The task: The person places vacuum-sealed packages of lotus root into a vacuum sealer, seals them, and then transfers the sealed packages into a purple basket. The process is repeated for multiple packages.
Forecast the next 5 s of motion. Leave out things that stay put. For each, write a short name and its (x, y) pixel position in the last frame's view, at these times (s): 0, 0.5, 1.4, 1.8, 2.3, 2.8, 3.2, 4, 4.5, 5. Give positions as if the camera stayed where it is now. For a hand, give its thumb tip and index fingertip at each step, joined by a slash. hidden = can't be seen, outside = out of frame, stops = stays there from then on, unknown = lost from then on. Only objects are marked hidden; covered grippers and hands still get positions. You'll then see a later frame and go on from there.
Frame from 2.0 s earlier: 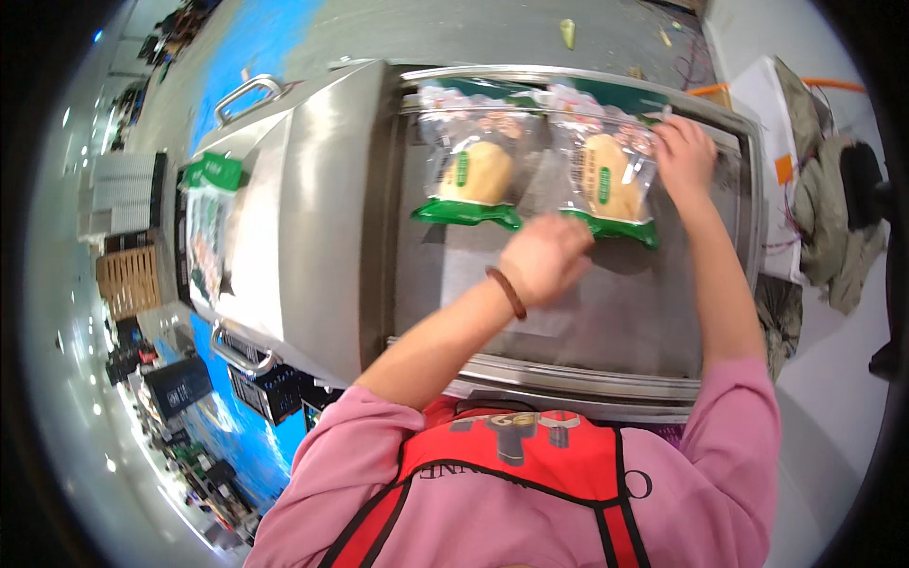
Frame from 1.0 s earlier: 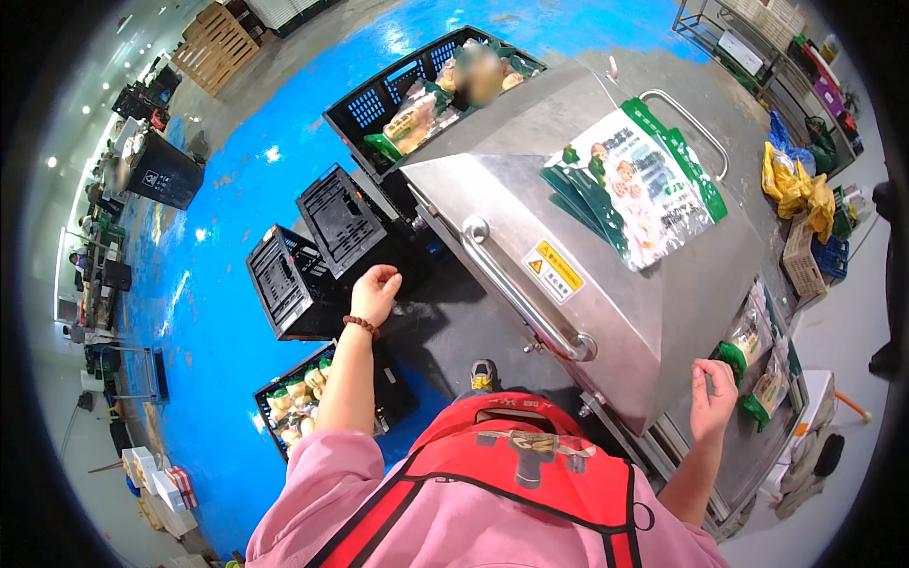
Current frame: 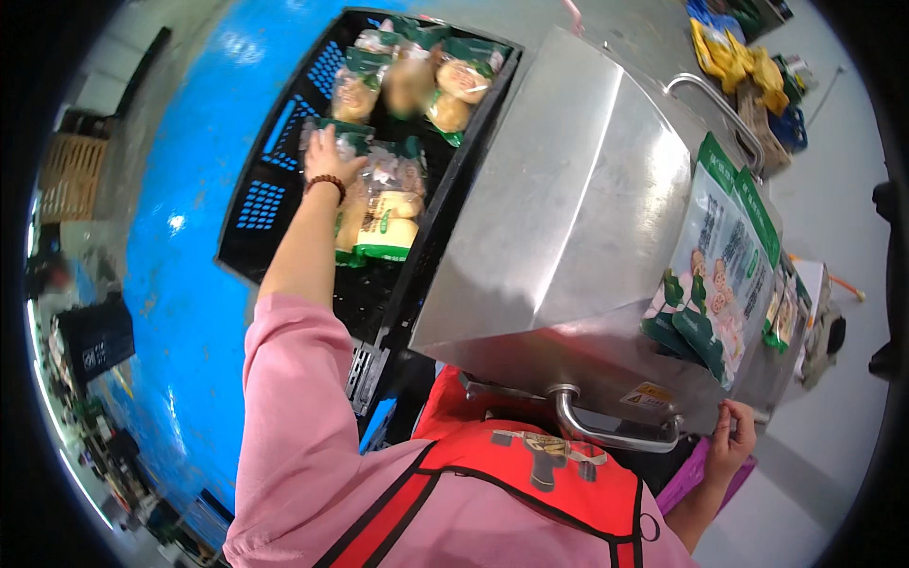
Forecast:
bag with two short lotus root pieces: (391, 206) (392, 195) (246, 119) hidden (785, 492) (790, 453) (807, 399) (782, 409) (766, 383) (778, 382)
bag with two long lotus root pieces: hidden hidden (256, 252) hidden (788, 484) (792, 442) (797, 413) (801, 422) stops
bag with one long lotus root piece: (341, 199) (324, 188) hidden hidden (783, 444) (778, 406) (773, 379) (762, 357) stops
left hand: (360, 160)/(330, 123) (417, 177)/(383, 150) (162, 152)/(167, 151) unknown
right hand: (727, 409)/(727, 406) (698, 404)/(699, 400) (706, 459)/(710, 458) (710, 509)/(713, 509) (695, 528)/(696, 527) (784, 423)/(789, 416) (806, 384)/(805, 380) (763, 412)/(766, 407) (762, 366)/(760, 362) (755, 415)/(759, 411)

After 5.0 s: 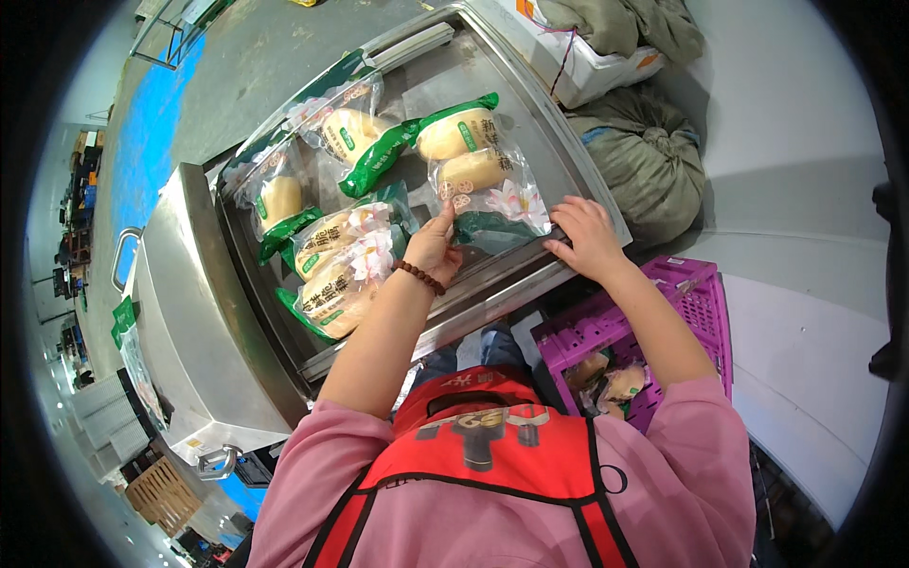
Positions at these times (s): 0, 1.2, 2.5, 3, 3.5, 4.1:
bag with two short lotus root pieces: (479, 170) (496, 198) (415, 218) stops
bag with two long lotus root pieces: (342, 288) (342, 288) (282, 316) (287, 341) (242, 295) (277, 258)
bag with one long lotus root piece: (344, 233) (344, 233) (344, 233) (344, 233) (403, 239) (383, 307)
left hand: (450, 205)/(458, 213) (488, 275)/(467, 285) (337, 305)/(354, 305) (331, 350)/(353, 334) (301, 289)/(313, 272) (305, 254)/(313, 248)
right hand: (552, 241)/(559, 224) (575, 229)/(588, 239) (372, 294)/(377, 286) (363, 334)/(363, 326) (402, 245)/(414, 233) (416, 288)/(420, 286)

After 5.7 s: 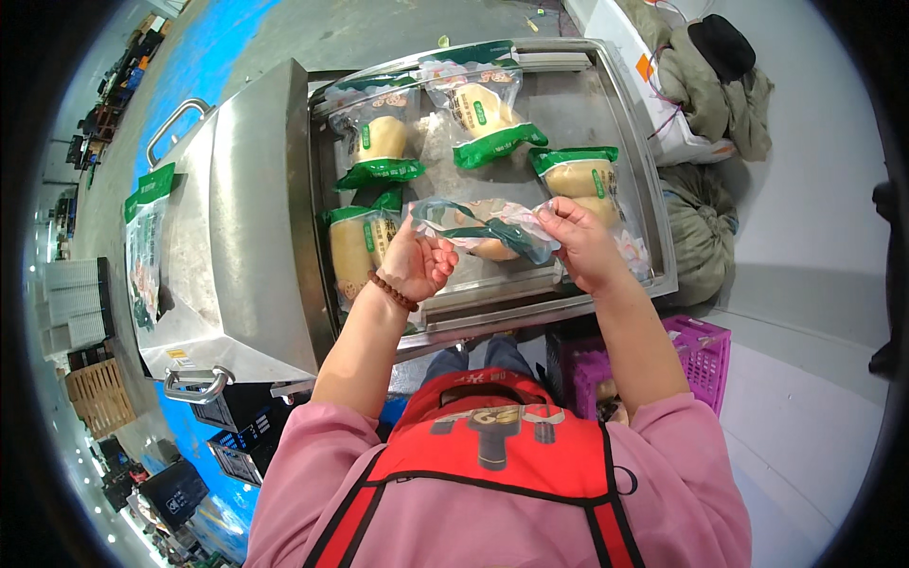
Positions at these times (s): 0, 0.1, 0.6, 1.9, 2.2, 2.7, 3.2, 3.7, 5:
bag with two long lotus root pieces: (362, 248) (362, 248) (362, 248) (362, 248) (343, 274) (373, 239) (375, 245) (386, 241) (382, 216)
bag with one long lotus root piece: (486, 231) (489, 235) (480, 198) (493, 231) stops
left hand: (422, 212)/(443, 245) (436, 230)/(447, 255) (427, 213)/(436, 209) (461, 314)/(460, 309) (390, 324)/(360, 298) (384, 265)/(367, 249) (358, 293)/(351, 281) (360, 295)/(369, 293) (326, 238)/(324, 247)
right hand: (542, 211)/(536, 218) (544, 219)/(538, 227) (555, 196)/(550, 202) (558, 293)/(554, 262) (428, 272)/(435, 254) (412, 220)/(415, 216) (430, 276)/(433, 267) (426, 235)/(426, 229) (443, 190)/(431, 181)

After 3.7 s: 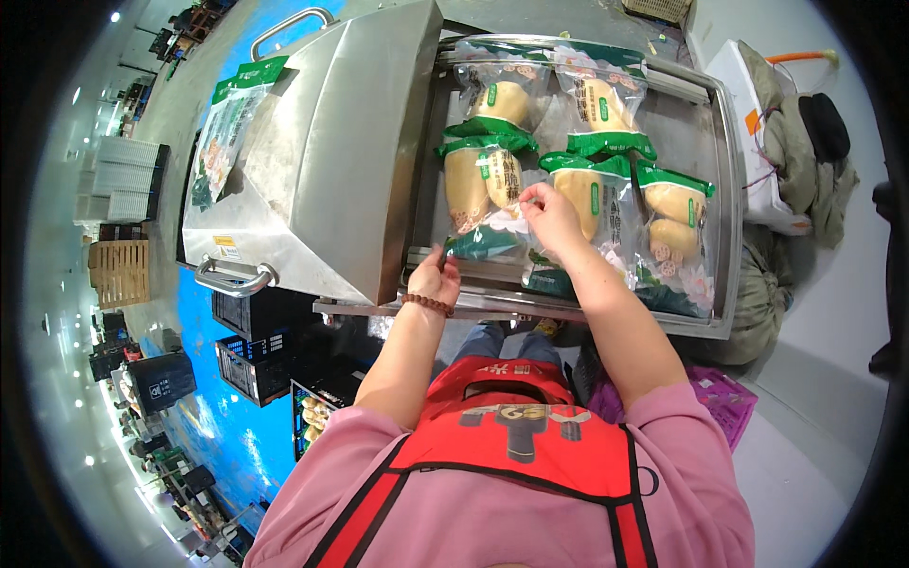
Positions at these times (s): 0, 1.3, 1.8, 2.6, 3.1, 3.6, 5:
bag with two long lotus root pieces: (486, 196) (490, 171) (488, 223) (479, 216) (455, 209) (459, 207) (471, 209)
left hand: (435, 243)/(443, 245) (425, 174)/(420, 183) (440, 252)/(433, 255) (494, 290)/(481, 253) (485, 298)/(455, 256) (459, 297)/(429, 263) (507, 282)/(509, 245)
right hand: (522, 205)/(522, 200) (555, 167)/(545, 155) (536, 264)/(536, 258) (493, 195)/(517, 166) (466, 220)/(465, 197) (476, 281)/(473, 275) (594, 307)/(591, 297)

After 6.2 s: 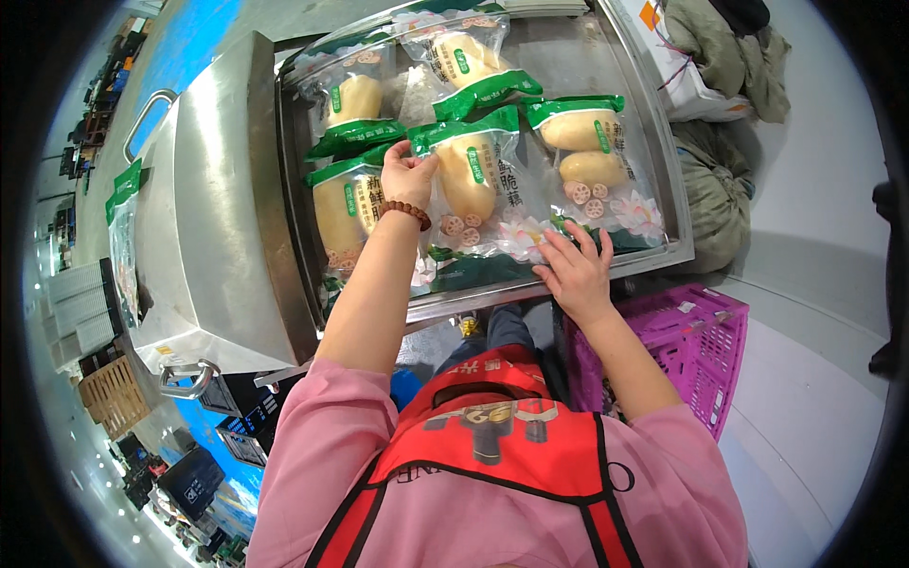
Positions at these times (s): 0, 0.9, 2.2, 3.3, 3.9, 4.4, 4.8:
steel vacuum sealer lid: (213, 227) (213, 227) (213, 227) (213, 227) (207, 227) (212, 232) (201, 213)
left hand: (439, 153)/(408, 147) (552, 269)/(568, 259) (451, 321)/(444, 285) (269, 392)/(243, 375) (190, 372)/(183, 374) (182, 378)/(175, 382) (166, 384)/(157, 380)
right hand: (544, 268)/(546, 247) (593, 277)/(593, 271) (519, 173)/(544, 137) (354, 363)/(345, 344) (202, 413)/(185, 406) (188, 388)/(191, 384) (178, 398)/(177, 389)

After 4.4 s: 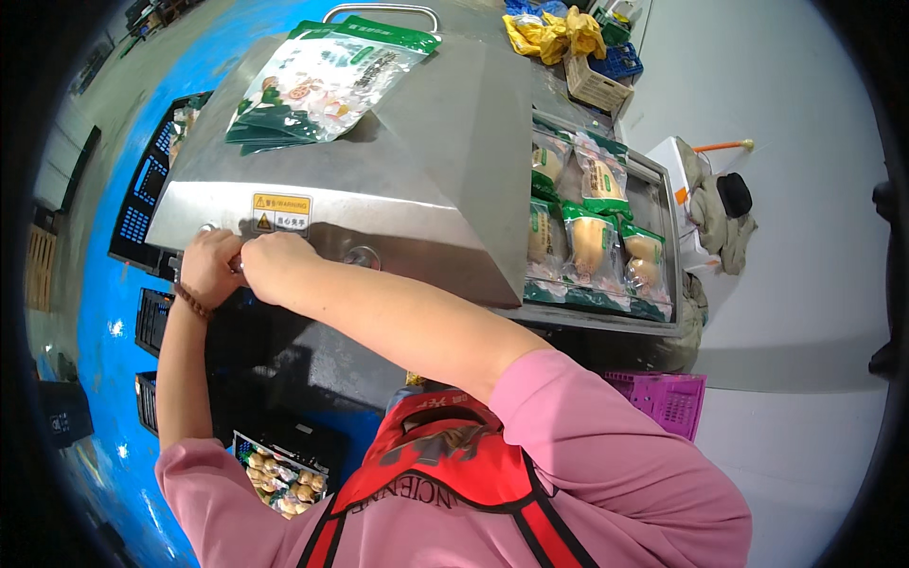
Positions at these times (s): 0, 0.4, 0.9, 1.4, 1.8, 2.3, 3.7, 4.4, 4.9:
steel vacuum sealer lid: (355, 163) (375, 139) (478, 126) (569, 202) (564, 209) (566, 216) (543, 218) (543, 211) (551, 213)
left hand: (241, 262)/(230, 259) (213, 252)/(213, 234) (380, 266)/(375, 242) (577, 333)/(574, 321) (577, 346)/(577, 334) (574, 353)/(574, 346) (579, 341)/(574, 335) (580, 329)/(575, 326) (542, 280)/(541, 242)
right hand: (262, 274)/(264, 274) (282, 266)/(280, 257) (499, 297)/(506, 267) (627, 339)/(634, 325) (619, 355)/(618, 347) (617, 362)/(616, 353) (607, 354)/(609, 352) (607, 343)/(608, 343) (618, 343)/(622, 339)

